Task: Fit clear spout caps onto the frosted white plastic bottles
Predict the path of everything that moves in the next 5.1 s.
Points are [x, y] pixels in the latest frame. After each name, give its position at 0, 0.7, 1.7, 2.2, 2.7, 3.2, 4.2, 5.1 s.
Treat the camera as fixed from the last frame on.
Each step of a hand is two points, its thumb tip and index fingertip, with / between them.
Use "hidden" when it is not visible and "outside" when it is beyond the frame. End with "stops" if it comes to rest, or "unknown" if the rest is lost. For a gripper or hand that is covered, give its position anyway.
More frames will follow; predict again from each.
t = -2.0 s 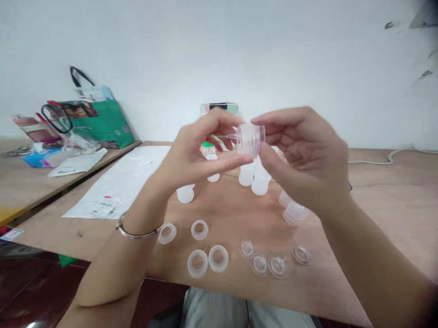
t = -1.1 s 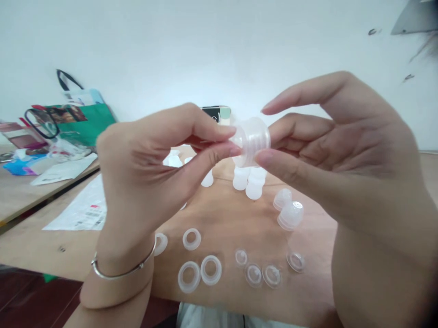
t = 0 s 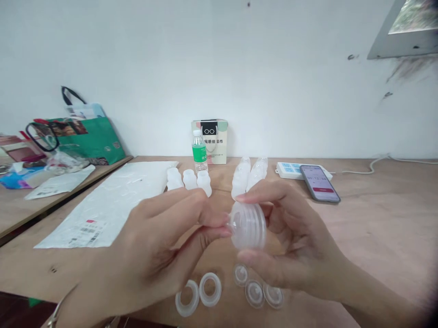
clear spout cap with screw collar: [246, 227] [228, 214] [232, 213] [233, 215] [237, 199] [236, 190] [225, 209] [223, 206]
frosted white plastic bottle: [174, 208] [174, 208] [174, 208] [174, 208] [173, 206] [203, 212] [217, 247] [217, 241]
right hand: [239, 266]/[242, 206] [226, 238]/[226, 205] [233, 226]/[225, 207] [232, 223]/[228, 208] [234, 212]/[243, 191] [239, 193]/[241, 184] [219, 227]/[227, 212] [222, 222]/[220, 205]

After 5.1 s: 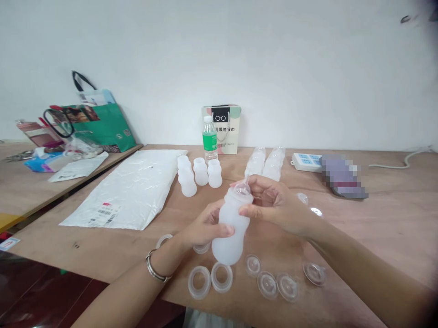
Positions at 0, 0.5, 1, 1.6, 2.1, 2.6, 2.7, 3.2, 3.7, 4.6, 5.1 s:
clear spout cap with screw collar: [240, 194] [240, 190] [240, 193] [228, 180] [237, 191] [238, 191] [238, 192] [242, 195] [253, 210] [250, 202] [250, 174]
frosted white plastic bottle: [231, 231] [232, 225] [227, 230] [224, 215] [228, 222] [229, 223] [228, 224] [230, 226] [235, 236] [234, 235] [239, 188]
clear dome cover: [315, 213] [315, 213] [315, 213] [315, 213] [315, 213] [315, 213] [307, 222] [304, 223] [282, 188] [250, 197] [252, 171]
left hand: [234, 231]/[242, 217] [239, 217]/[242, 207] [231, 224]/[242, 218] [227, 210]/[233, 198] [232, 226]/[239, 205] [235, 225]/[240, 208] [236, 225]/[240, 210] [238, 229]/[245, 211] [244, 246]/[253, 225] [238, 239]/[248, 221] [230, 199]/[227, 176]
right hand: [239, 212]/[236, 194] [239, 195]/[233, 185] [244, 201]/[233, 190] [260, 176]/[252, 172] [252, 181]/[244, 170] [306, 190]/[317, 182] [302, 206]/[305, 198] [300, 216]/[294, 209] [289, 186]/[283, 176] [252, 204]/[239, 196] [249, 184]/[242, 166]

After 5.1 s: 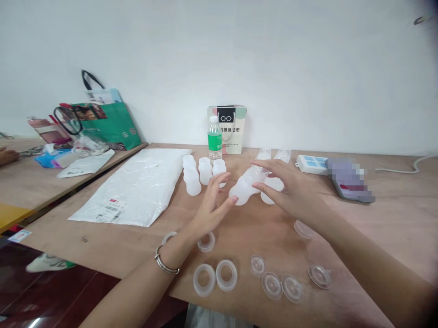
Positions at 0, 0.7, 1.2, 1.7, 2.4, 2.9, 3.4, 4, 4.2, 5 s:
frosted white plastic bottle: [245, 189] [254, 188] stops
frosted screw collar ring: [206, 241] [206, 241] [206, 241] [208, 237] [239, 195] [252, 208] [249, 207] [254, 210] stops
clear spout nipple: [257, 265] [257, 265] [257, 265] [258, 261] [263, 204] [254, 208] [249, 206] stops
left hand: [236, 199]/[233, 176] [231, 194]/[232, 180] [223, 229]/[233, 210] [205, 240]/[212, 236] [242, 205]/[241, 192] [254, 224]/[253, 206] [252, 223]/[252, 202] [246, 209]/[243, 212] [243, 209]/[240, 213] [239, 197]/[236, 196]
right hand: [255, 184]/[249, 166] [256, 181]/[255, 164] [268, 275]/[266, 258] [263, 266]/[260, 258] [255, 210]/[260, 204] [253, 216]/[255, 206] [253, 214]/[253, 206] [249, 220]/[247, 203] [251, 220]/[247, 202] [254, 221]/[248, 203]

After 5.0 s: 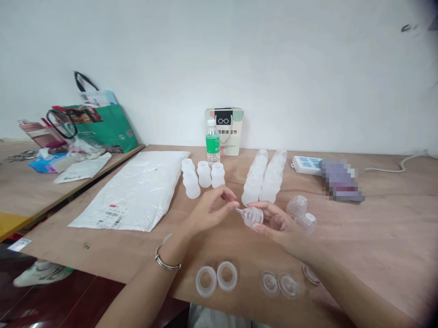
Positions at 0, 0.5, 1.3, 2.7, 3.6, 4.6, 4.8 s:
frosted screw collar ring: [254, 217] [260, 221] [255, 221] [264, 236] [258, 232] [232, 189] [249, 210]
clear spout nipple: [247, 214] [263, 217] [260, 216] [270, 232] [265, 228] [233, 180] [251, 203]
frosted white plastic bottle: [192, 185] [193, 186] [231, 242] [234, 261] [232, 254] [226, 217] [235, 235]
left hand: [238, 202]/[235, 201] [201, 185]/[192, 177] [243, 243]/[245, 238] [239, 248]/[256, 263] [241, 260]/[245, 252] [229, 219]/[240, 206] [240, 244]/[249, 226]
right hand: [253, 225]/[247, 207] [264, 231]/[267, 214] [257, 234]/[249, 210] [272, 248]/[258, 226] [259, 249]/[257, 217] [276, 227]/[262, 194] [270, 228]/[259, 194]

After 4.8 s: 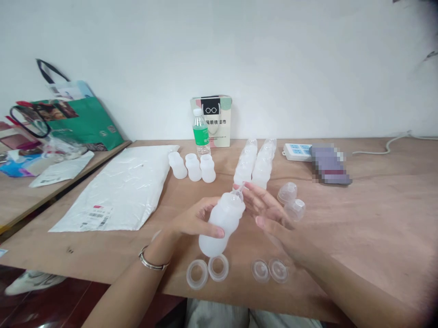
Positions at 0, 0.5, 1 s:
frosted screw collar ring: [234, 201] [241, 211] [244, 207]
clear spout nipple: [237, 194] [246, 204] [247, 202]
left hand: [225, 237]/[237, 217] [231, 242]/[242, 226] [242, 240]/[245, 214]
right hand: [255, 218]/[246, 184] [246, 220]/[240, 188] [247, 216]/[254, 190]

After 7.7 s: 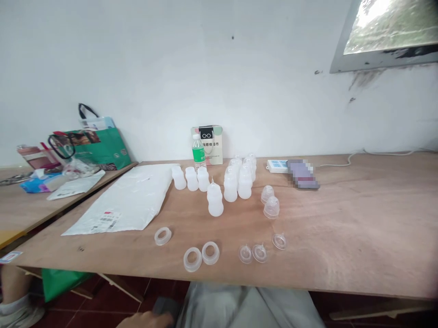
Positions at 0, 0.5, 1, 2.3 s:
frosted screw collar ring: [214, 190] [214, 190] hidden [236, 200]
clear spout nipple: [213, 184] [213, 184] hidden [237, 194]
frosted white plastic bottle: [215, 202] [215, 202] hidden [235, 219]
clear dome cover: [272, 207] [272, 207] [269, 197] [238, 194]

